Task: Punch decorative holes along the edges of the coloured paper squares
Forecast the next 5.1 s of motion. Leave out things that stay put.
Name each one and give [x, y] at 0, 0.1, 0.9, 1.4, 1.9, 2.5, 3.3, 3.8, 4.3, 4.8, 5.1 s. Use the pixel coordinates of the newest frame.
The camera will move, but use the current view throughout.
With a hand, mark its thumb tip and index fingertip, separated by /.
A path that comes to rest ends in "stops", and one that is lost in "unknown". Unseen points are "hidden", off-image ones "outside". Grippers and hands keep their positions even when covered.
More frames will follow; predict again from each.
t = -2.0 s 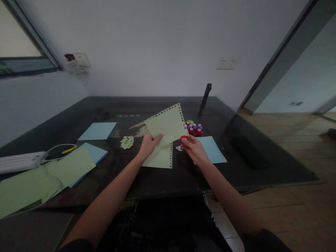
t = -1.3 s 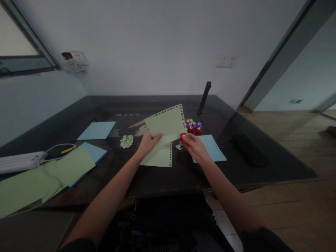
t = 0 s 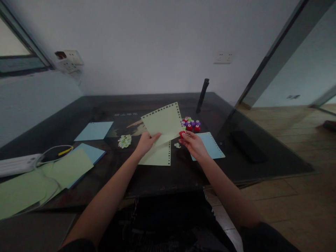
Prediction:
right hand: [183, 134]/[184, 132] [182, 134]/[184, 133] [182, 134]/[182, 134] [182, 134]/[183, 134] [182, 134]/[183, 133] [182, 134]/[183, 134] [183, 134]/[184, 134] [183, 134]/[184, 133] [183, 133]/[183, 133] [180, 135]/[178, 138] [182, 132]/[181, 141]

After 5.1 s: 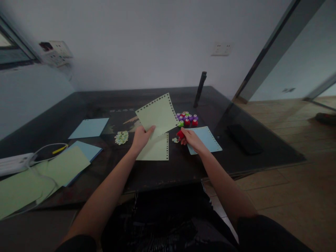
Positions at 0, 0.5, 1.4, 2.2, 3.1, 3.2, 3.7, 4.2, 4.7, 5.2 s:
light green punched paper square: [158, 115] [159, 115] [158, 118] [169, 127] [174, 129] [176, 129] [201, 132] [202, 140] stops
red craft punch: [180, 134] [178, 135] [185, 126] [196, 114] stops
left hand: [154, 127]/[154, 127] [154, 127]/[154, 128] [154, 127]/[156, 131] [161, 132]/[159, 139] [160, 130]/[160, 133] [161, 131]/[161, 134] [186, 132]/[185, 129] [187, 141]/[188, 138] stops
right hand: [180, 127]/[178, 136] [176, 131]/[179, 138] [182, 129]/[182, 122] [195, 115]/[196, 116] [186, 127]/[190, 130] [188, 127]/[191, 130] [210, 130]/[211, 125] [211, 136]/[209, 132] [210, 138]/[209, 134] [212, 137]/[210, 136]

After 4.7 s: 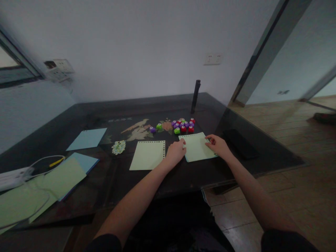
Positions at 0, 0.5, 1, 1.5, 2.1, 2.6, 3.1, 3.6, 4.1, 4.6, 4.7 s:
light green punched paper square: [148, 155] [148, 155] [148, 155] [148, 155] [144, 155] [142, 154] [141, 144] [143, 138] [144, 139] [159, 118] [169, 112]
left hand: [184, 149]/[185, 145] [184, 148]/[185, 145] [156, 141]/[158, 141] [148, 150]/[146, 141] [148, 150]/[145, 140] [143, 144]/[144, 140] [142, 137]/[141, 133] [144, 139]/[145, 139] [144, 139]/[144, 139] [144, 136]/[145, 139] [146, 139]/[147, 141]
right hand: [206, 143]/[205, 139] [208, 143]/[207, 141] [200, 139]/[198, 138] [162, 142]/[161, 138] [161, 145]/[160, 138] [162, 144]/[162, 138] [162, 139]/[163, 139] [163, 136]/[164, 136] [163, 139]/[166, 139] [173, 126]/[176, 128] [179, 122]/[181, 125]

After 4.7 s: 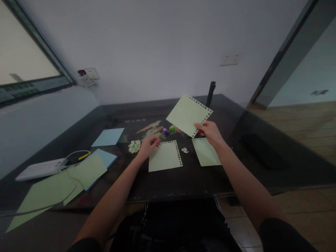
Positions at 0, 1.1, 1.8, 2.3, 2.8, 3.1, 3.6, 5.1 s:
light green punched paper square: [189, 115] [192, 118] [188, 120] [187, 120] [187, 119] [187, 118] [186, 118] [183, 133]
purple craft punch: [166, 132] [163, 130] [174, 138] [177, 139] [182, 141] stops
left hand: [160, 140]/[160, 142] [167, 132]/[165, 129] [176, 139]/[176, 134] [179, 140]/[178, 138] [184, 145]/[182, 141] stops
right hand: [194, 125]/[196, 128] [196, 129]/[198, 128] [193, 131]/[194, 130] [192, 133]/[192, 129] [190, 132]/[191, 132] [190, 132]/[191, 131] [189, 132]/[190, 132] [184, 137]/[186, 138]

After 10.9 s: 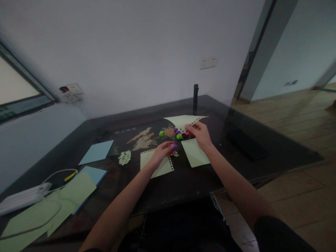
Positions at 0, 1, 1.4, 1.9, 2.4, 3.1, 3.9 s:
light green punched paper square: [184, 122] [186, 122] [169, 130] [174, 130] [182, 133] [201, 147] [202, 150]
purple craft punch: [174, 146] [175, 131] hidden hidden hidden [173, 134] [173, 134]
left hand: [175, 145]/[175, 143] [174, 131]/[172, 129] [153, 125]/[160, 127] [163, 133]/[162, 132] [168, 137]/[169, 138] [189, 152]/[186, 145] [188, 155]/[186, 148]
right hand: [185, 125]/[187, 126] [187, 124]/[189, 125] [180, 137]/[180, 138] [183, 137]/[182, 136] [192, 127]/[193, 126] [206, 139]/[208, 136] [207, 142]/[207, 139]

